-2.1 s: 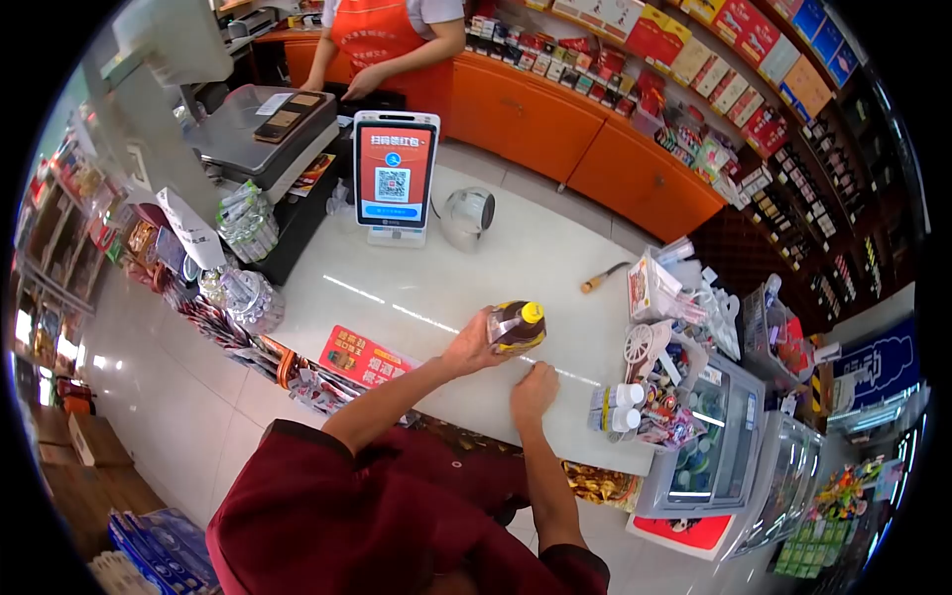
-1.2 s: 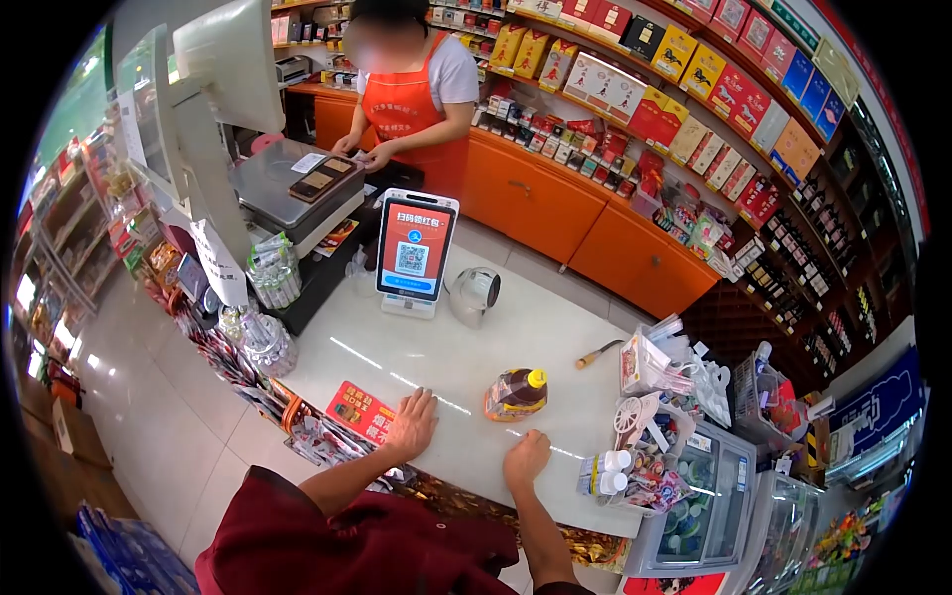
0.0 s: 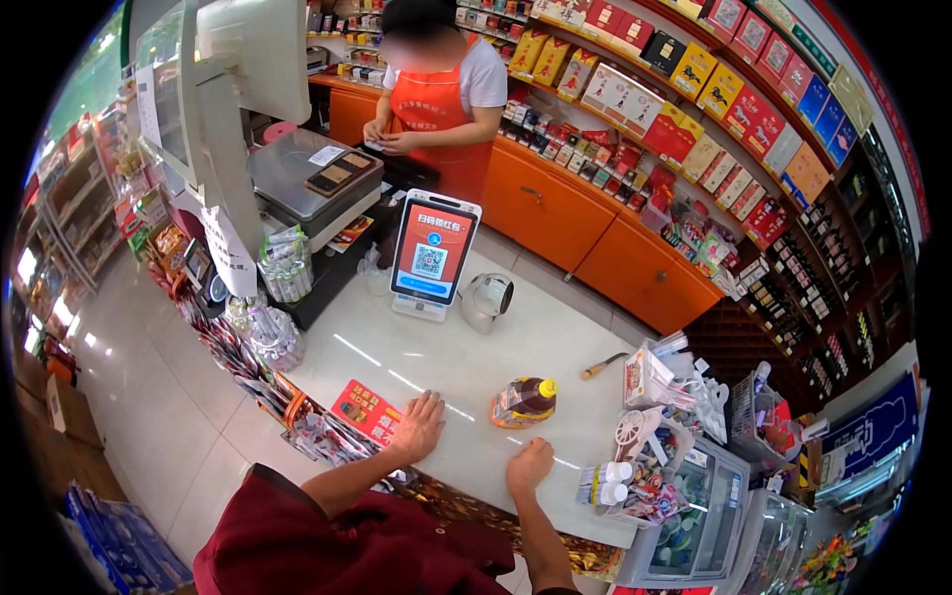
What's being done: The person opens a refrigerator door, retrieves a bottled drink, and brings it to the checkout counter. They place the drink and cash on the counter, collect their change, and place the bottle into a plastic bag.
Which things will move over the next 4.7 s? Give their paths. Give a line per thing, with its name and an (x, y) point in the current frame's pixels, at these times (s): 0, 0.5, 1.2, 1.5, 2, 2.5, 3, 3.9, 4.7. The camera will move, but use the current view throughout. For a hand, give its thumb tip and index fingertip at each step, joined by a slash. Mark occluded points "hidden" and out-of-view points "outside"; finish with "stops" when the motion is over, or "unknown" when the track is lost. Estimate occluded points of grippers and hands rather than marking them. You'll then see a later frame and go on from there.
banknotes: hidden hidden hidden hidden (544, 401) (544, 401) (537, 384) (513, 490) (461, 554)
left hand: (442, 424)/(441, 402) (442, 423)/(441, 402) (481, 542)/(478, 532) (496, 565)/(502, 536) outside (489, 416)/(486, 391) (537, 378)/(536, 354) (505, 479)/(500, 484) (455, 543)/(462, 540)
right hand: (530, 447)/(534, 442) (531, 447)/(534, 442) (494, 575)/(493, 564) (505, 573)/(503, 566) outside (480, 570)/(468, 559) (478, 567)/(472, 556) unknown

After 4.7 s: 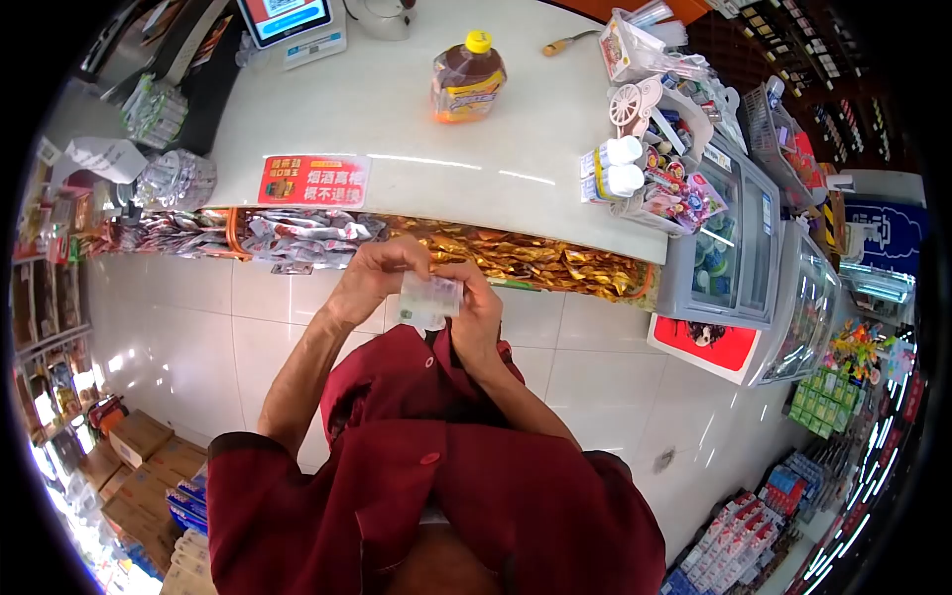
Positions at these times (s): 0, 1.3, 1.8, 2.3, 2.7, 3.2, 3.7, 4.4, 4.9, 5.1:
banknotes: (430, 300) (459, 340) (462, 375) (452, 416) (488, 480) (481, 483) (487, 456) (390, 399) (395, 406) (396, 410)
left hand: (418, 286)/(422, 278) (417, 406)/(416, 377) (442, 479)/(455, 480) (431, 497)/(443, 499) (434, 438)/(445, 438) (461, 433)/(461, 424) (447, 428)/(448, 426) (378, 389)/(375, 384) (383, 400)/(385, 394) (386, 409)/(390, 400)
right hand: (445, 287)/(441, 270) (463, 346)/(463, 335) (468, 376)/(464, 370) (462, 417)/(464, 415) (481, 476)/(477, 479) (477, 482)/(476, 482) (487, 455)/(484, 447) (403, 402)/(397, 397) (402, 412)/(399, 410) (405, 413)/(400, 407)

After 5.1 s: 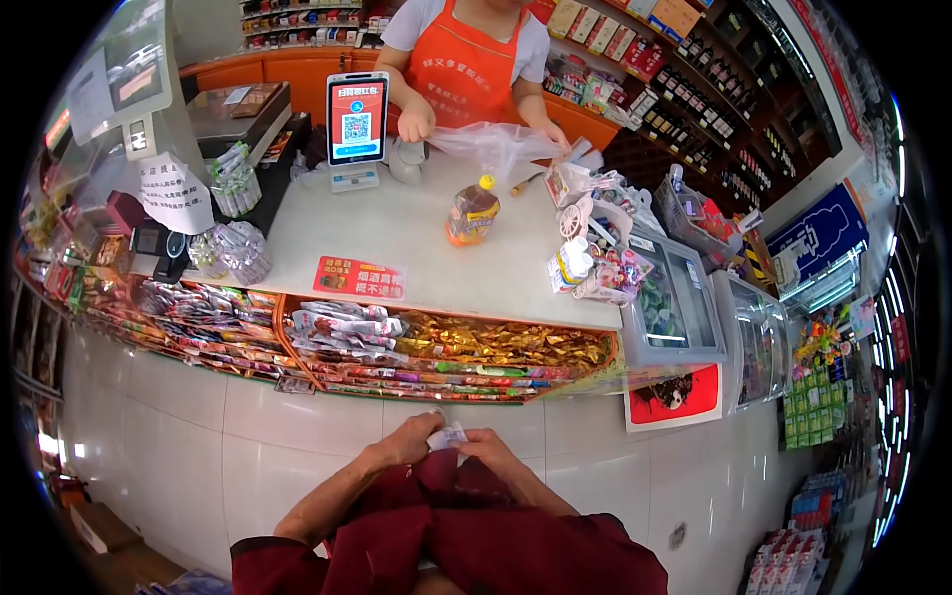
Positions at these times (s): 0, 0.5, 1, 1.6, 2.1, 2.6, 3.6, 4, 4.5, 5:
left hand: (438, 436)/(442, 427) (442, 439)/(443, 429) (439, 440)/(437, 435) (444, 441)/(448, 430) (439, 431)/(440, 426) (428, 418)/(430, 412) (461, 481)/(471, 482) (453, 493)/(467, 491) (440, 485)/(449, 479) (436, 499)/(445, 489)
right hand: (453, 442)/(446, 442) (471, 436)/(457, 433) (474, 450)/(468, 444) (453, 450)/(453, 449) (462, 449)/(462, 450) (474, 426)/(465, 423) (493, 482)/(491, 458) (489, 489)/(486, 481) (483, 484)/(468, 472) (465, 496)/(449, 485)

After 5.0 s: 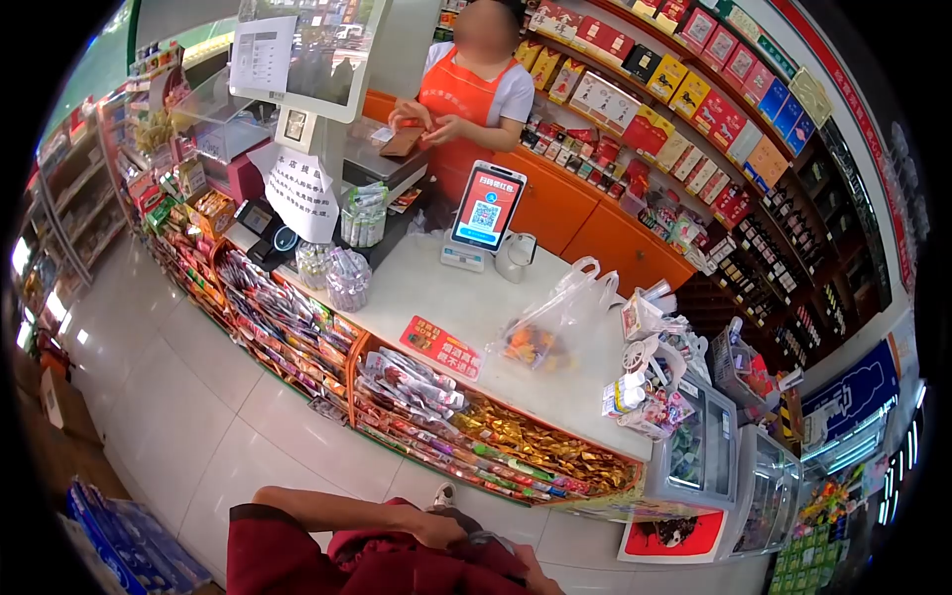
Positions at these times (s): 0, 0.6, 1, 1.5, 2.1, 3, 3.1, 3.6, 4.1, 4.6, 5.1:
iced tea bottle with yellow cap: (535, 347) (535, 347) (535, 347) (535, 347) (535, 347) (552, 349) (563, 354) (570, 405) (560, 419) (519, 402) (539, 473)
translucent plastic shopping bag: (553, 323) (553, 323) (553, 323) (553, 323) (553, 323) (580, 316) (591, 318) (592, 353) (586, 372) (532, 431) (521, 464)
left hand: (447, 554)/(457, 549) (476, 520)/(478, 519) (486, 519)/(484, 515) (467, 541)/(465, 542) (482, 478)/(481, 476) (523, 323)/(522, 328) (530, 333)/(530, 335) (539, 436)/(525, 392) (474, 421)/(484, 384) (447, 418)/(475, 399) (458, 462)/(479, 436)
right hand: (483, 557)/(471, 544) (442, 541)/(432, 531) (438, 534)/(429, 527) (518, 556)/(503, 555) (553, 502)/(555, 494) (573, 360)/(568, 369) (584, 363)/(580, 375) (608, 391)/(600, 400) (599, 445)/(598, 434) (539, 511)/(542, 500) (587, 475)/(599, 458)

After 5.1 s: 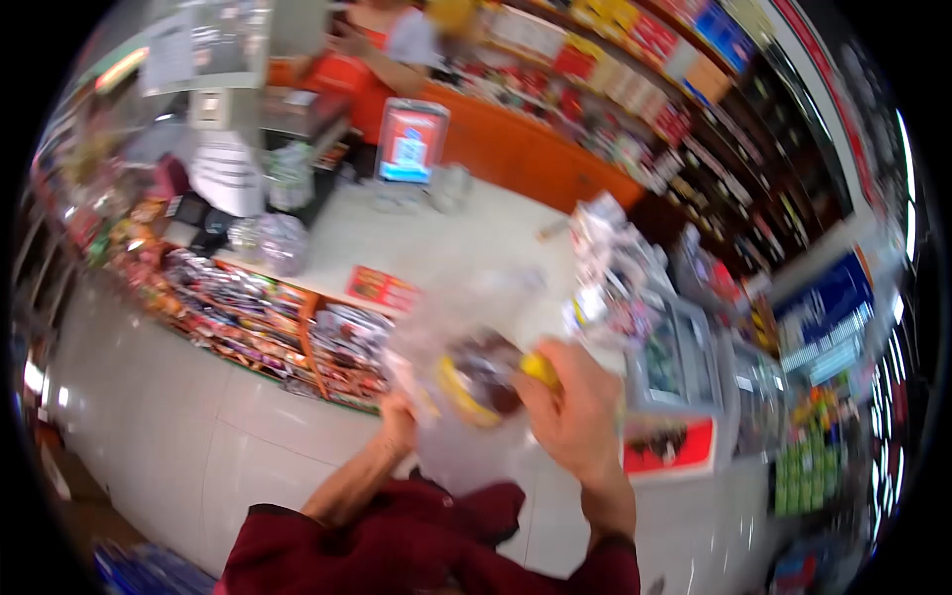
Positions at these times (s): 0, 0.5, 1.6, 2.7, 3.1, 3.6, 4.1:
iced tea bottle with yellow cap: (482, 378) (533, 448) outside (662, 540) (694, 547) outside outside
translucent plastic shopping bag: (461, 372) (520, 431) (658, 593) (660, 530) (689, 525) outside (714, 588)
left hand: (413, 395)/(432, 365) (472, 426)/(499, 414) outside (640, 517)/(655, 531) (649, 525)/(662, 533) (661, 582)/(675, 588) (689, 580)/(694, 588)
right hand: (536, 371)/(544, 349) (592, 430)/(595, 433) outside (705, 517)/(710, 514) (733, 560)/(736, 560) outside/(719, 594) outside

